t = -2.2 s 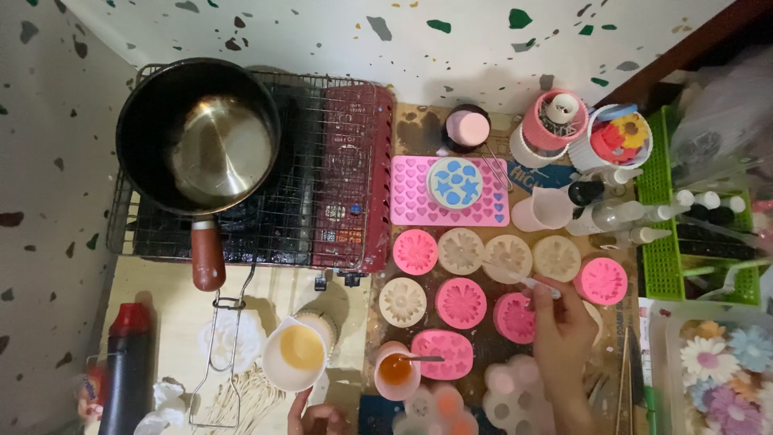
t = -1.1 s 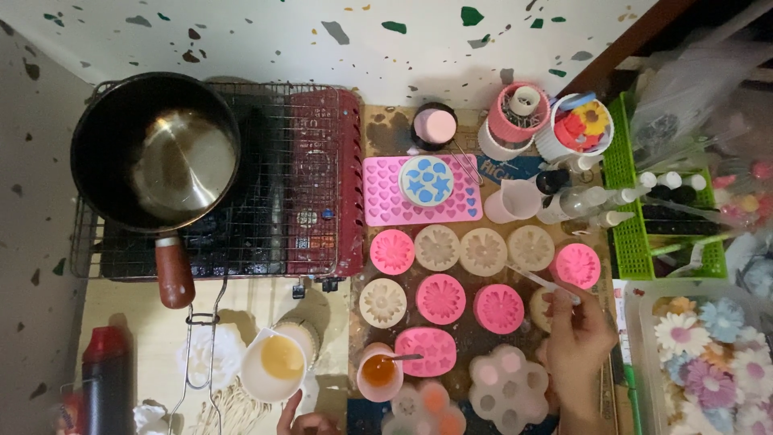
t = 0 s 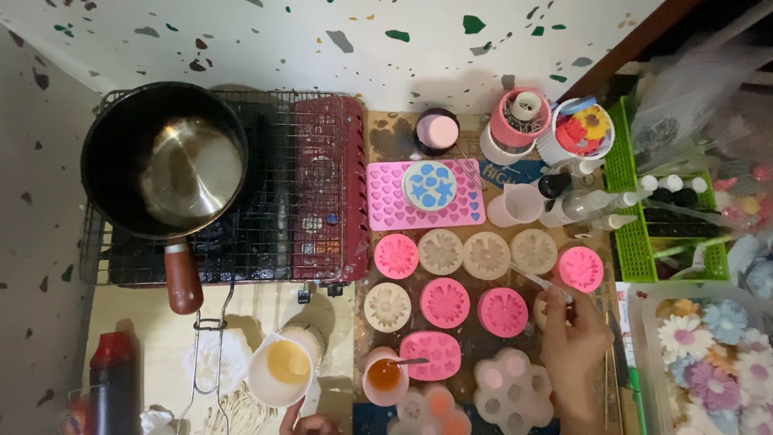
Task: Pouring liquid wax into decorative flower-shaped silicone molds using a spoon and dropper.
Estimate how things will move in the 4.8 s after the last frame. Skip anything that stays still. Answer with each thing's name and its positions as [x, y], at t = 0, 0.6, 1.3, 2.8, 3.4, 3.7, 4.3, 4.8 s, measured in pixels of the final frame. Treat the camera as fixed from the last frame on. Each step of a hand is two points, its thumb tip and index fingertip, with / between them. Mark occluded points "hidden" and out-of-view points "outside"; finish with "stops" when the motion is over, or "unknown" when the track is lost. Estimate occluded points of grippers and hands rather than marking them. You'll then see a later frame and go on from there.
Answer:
clear plastic dropper: [541, 282] [542, 282] [442, 397] outside [621, 428] stops
left hand: [331, 416]/[297, 400] [331, 418]/[299, 395] outside/[325, 406] outside outside outside outside outside
right hand: [556, 291]/[558, 281] [556, 290]/[559, 279] [522, 413]/[521, 405] outside [739, 344]/[726, 341] [661, 320]/[660, 320] [688, 224]/[702, 216] [668, 211]/[677, 219]

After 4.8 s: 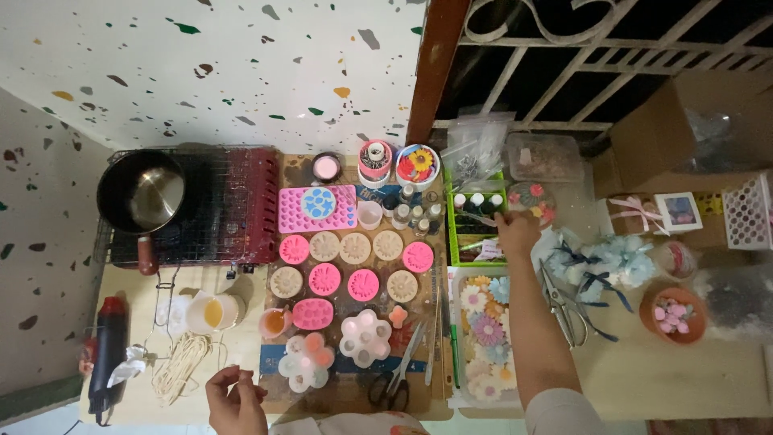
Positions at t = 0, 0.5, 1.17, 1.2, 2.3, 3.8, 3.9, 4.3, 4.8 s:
small orange dye bottle: hidden hidden hidden hidden hidden [311, 408] [319, 387] [298, 421] [288, 386]
black bottle cap: hidden hidden hidden hidden hidden [327, 390] [336, 375] [316, 399] [311, 371]
left hand: [244, 372]/[236, 371] [251, 367]/[245, 365] [256, 363]/[250, 361] [256, 363]/[250, 361] [252, 365]/[247, 361] [275, 358]/[290, 357] [277, 359]/[292, 359] [272, 361]/[297, 360] [265, 396]/[282, 366]
right hand: [496, 215]/[506, 221] [480, 235]/[494, 227] [470, 235]/[480, 225] [467, 236]/[479, 225] [476, 266]/[479, 265] [336, 382]/[331, 379] [337, 373]/[339, 367] [325, 391]/[317, 389] [317, 373]/[317, 365]

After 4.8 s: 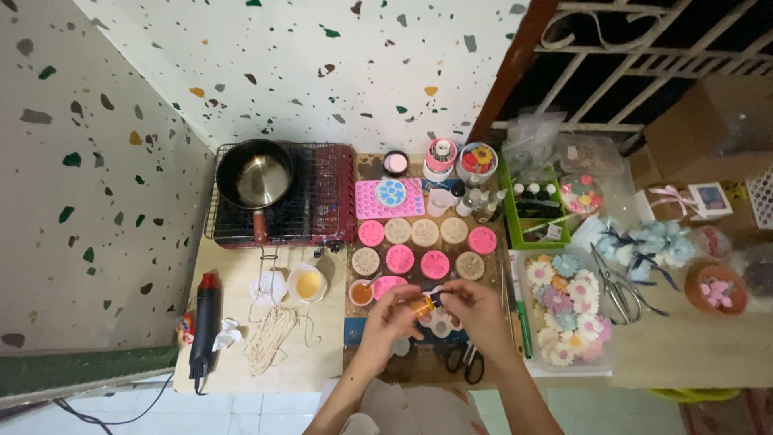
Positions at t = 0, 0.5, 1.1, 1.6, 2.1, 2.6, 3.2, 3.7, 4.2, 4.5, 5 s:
small orange dye bottle: [423, 307] [413, 304] [414, 311] [376, 312] [355, 289] [355, 287] [359, 288] [353, 303] [339, 315] [331, 318] [328, 315]
black bottle cap: [437, 297] [434, 300] [433, 302] [437, 302] [463, 313] [463, 313] [452, 314] [366, 296] [354, 305] [346, 309] [342, 305]
left hand: [413, 309]/[418, 289] [415, 312]/[415, 296] [402, 309]/[403, 291] [364, 320]/[372, 315] [363, 291]/[353, 289] [363, 292]/[354, 288] [353, 286]/[351, 292] [342, 301]/[352, 305] [332, 313]/[336, 320] [324, 316]/[328, 324] [320, 315]/[328, 322]
right hand: [444, 297]/[442, 293] [432, 300]/[437, 295] [432, 304]/[434, 299] [439, 307]/[437, 298] [467, 316]/[466, 308] [467, 317]/[467, 309] [451, 320]/[451, 307] [371, 302]/[366, 287] [392, 271]/[398, 286] [371, 277]/[373, 272] [368, 293]/[366, 288]

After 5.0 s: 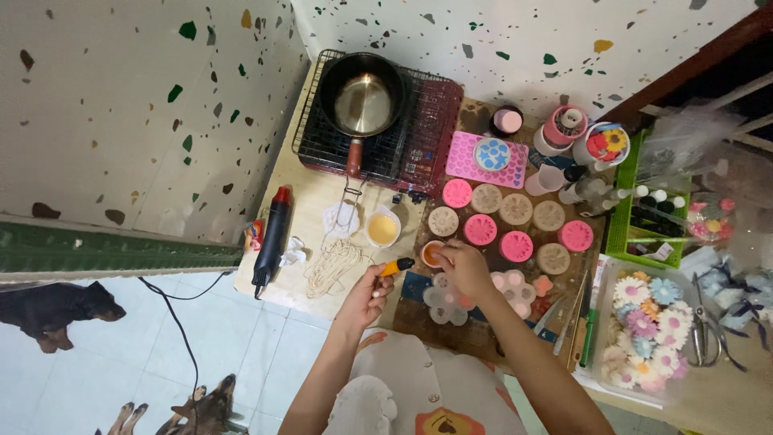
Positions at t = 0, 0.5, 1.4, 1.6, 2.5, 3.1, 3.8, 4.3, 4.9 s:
small orange dye bottle: [389, 268] [388, 272] [387, 281] [396, 288] [483, 324] [490, 327] [512, 323] [508, 326] [471, 320]
black bottle cap: [406, 263] [405, 266] [401, 274] [412, 282] [503, 328] [506, 334] [526, 329] [521, 331] [484, 321]
left hand: [382, 266]/[386, 275] [381, 268]/[383, 276] [379, 277]/[380, 285] [388, 284]/[390, 296] [467, 313]/[470, 316] [469, 314]/[468, 318] [504, 317]/[504, 322] [503, 319]/[502, 326] [461, 311]/[467, 315]
right hand: [437, 260]/[436, 254] [439, 256]/[439, 249] [442, 256]/[443, 249] [463, 274]/[467, 247] [505, 345]/[512, 321] [520, 353]/[523, 335] [533, 324]/[525, 344] [526, 320]/[520, 344] [495, 333]/[494, 314]

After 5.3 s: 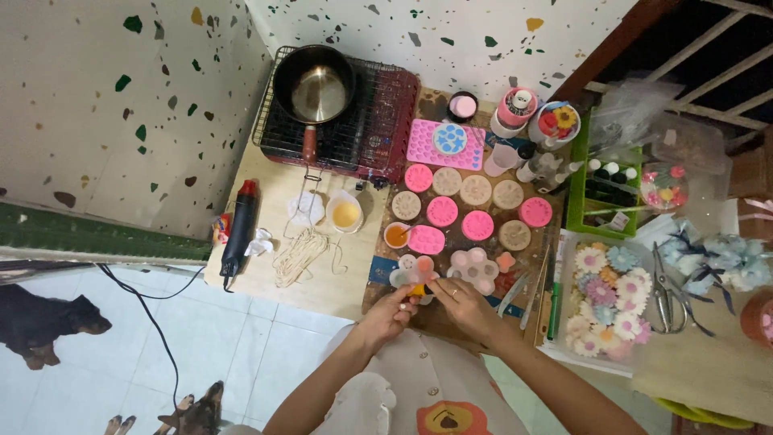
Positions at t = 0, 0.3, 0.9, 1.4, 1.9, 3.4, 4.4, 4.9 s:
clear plastic dropper: [531, 302] [531, 302] [531, 302] [531, 302] [531, 302] [531, 302] [531, 302] [541, 285]
small orange dye bottle: [417, 290] [419, 283] [479, 235] [642, 200] hidden hidden hidden hidden
crumpled white tissue: [260, 244] [260, 244] [260, 244] [260, 244] [260, 244] [269, 247] [393, 250] [375, 267]
left hand: [411, 285]/[415, 287] [410, 278]/[412, 286] [427, 258]/[434, 277] [454, 199]/[505, 221] [464, 192]/[513, 211] [164, 278]/[214, 251] [380, 256]/[395, 266] [364, 267]/[362, 276]
right hand: [445, 297]/[430, 280] [431, 291]/[432, 274] [499, 246]/[503, 238] [659, 194]/[663, 209] [596, 201]/[608, 199] [272, 260]/[267, 251] [391, 266]/[392, 254] [531, 302]/[544, 306]

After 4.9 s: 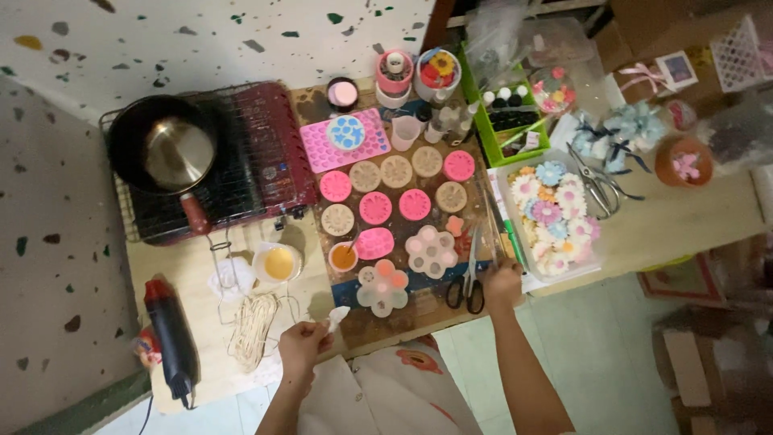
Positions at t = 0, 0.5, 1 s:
clear plastic dropper: [493, 245] [421, 260] [355, 259]
crumpled white tissue: [337, 318] [323, 308] [325, 322]
left hand: [326, 320]/[329, 329] [322, 317]/[314, 306] [308, 333]/[302, 322]
right hand: [492, 263]/[504, 261] [441, 263]/[442, 255] [371, 253]/[370, 248]

